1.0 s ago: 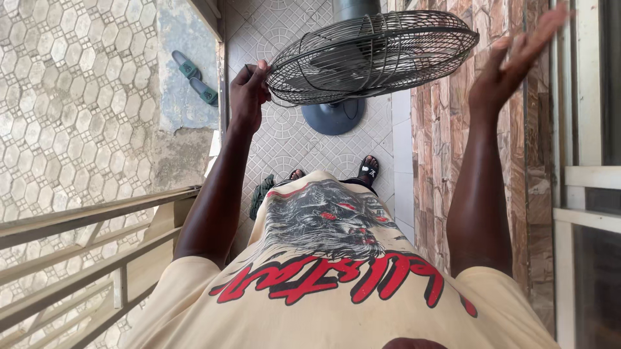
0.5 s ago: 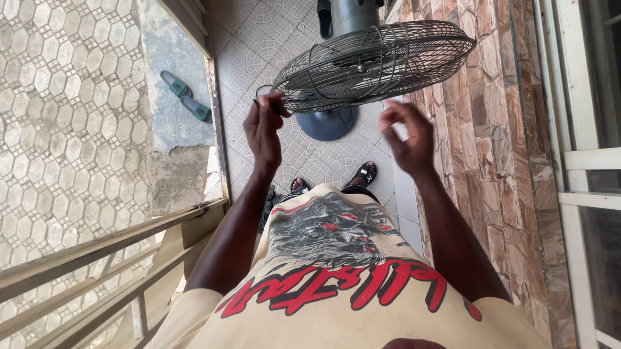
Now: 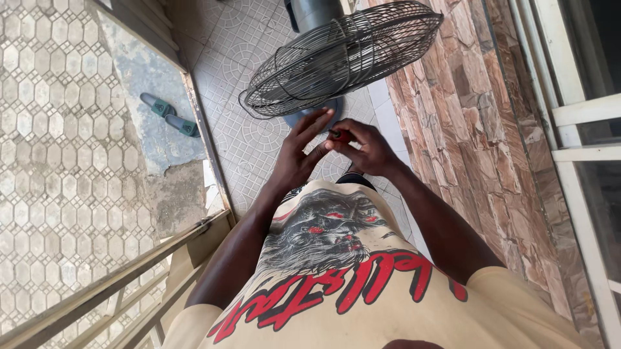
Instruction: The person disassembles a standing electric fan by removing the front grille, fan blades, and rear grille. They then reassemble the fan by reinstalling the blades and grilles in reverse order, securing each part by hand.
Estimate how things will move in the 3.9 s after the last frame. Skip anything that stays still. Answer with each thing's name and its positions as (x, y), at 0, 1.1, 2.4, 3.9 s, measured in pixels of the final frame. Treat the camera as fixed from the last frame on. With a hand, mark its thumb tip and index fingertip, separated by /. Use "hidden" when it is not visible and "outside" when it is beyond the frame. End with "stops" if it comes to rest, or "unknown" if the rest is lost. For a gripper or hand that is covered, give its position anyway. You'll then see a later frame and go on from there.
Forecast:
standing electric fan: (335, 62) (335, 62) (335, 62) (249, 104)
red-handled screwdriver: (340, 137) outside (420, 76) (530, 47)
left hand: (332, 145)/(330, 114) (325, 129)/(319, 126) (327, 108)/(349, 98) (321, 88)/(310, 86)
right hand: (333, 148)/(334, 134) (499, 0)/outside (435, 76)/(430, 59) (386, 128)/(384, 126)

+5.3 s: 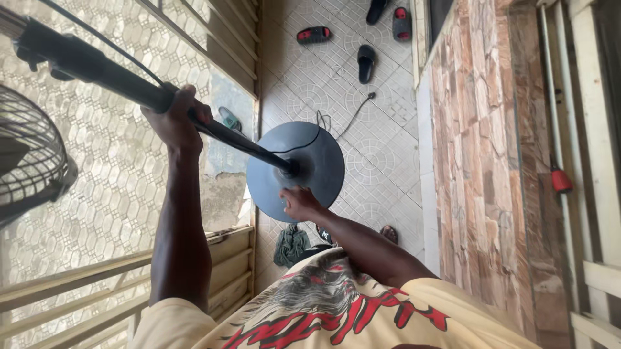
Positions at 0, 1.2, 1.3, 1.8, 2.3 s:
standing electric fan: (146, 95) (61, 142) (78, 132) (162, 86) (185, 5)
left hand: (188, 90)/(184, 104) (111, 132)/(101, 146) (137, 124)/(132, 131) (206, 84)/(205, 75) outside/(226, 10)
right hand: (286, 211)/(281, 195) (360, 104)/(355, 108) (319, 75)/(312, 79) (155, 34)/(139, 36) (274, 65)/(253, 62)

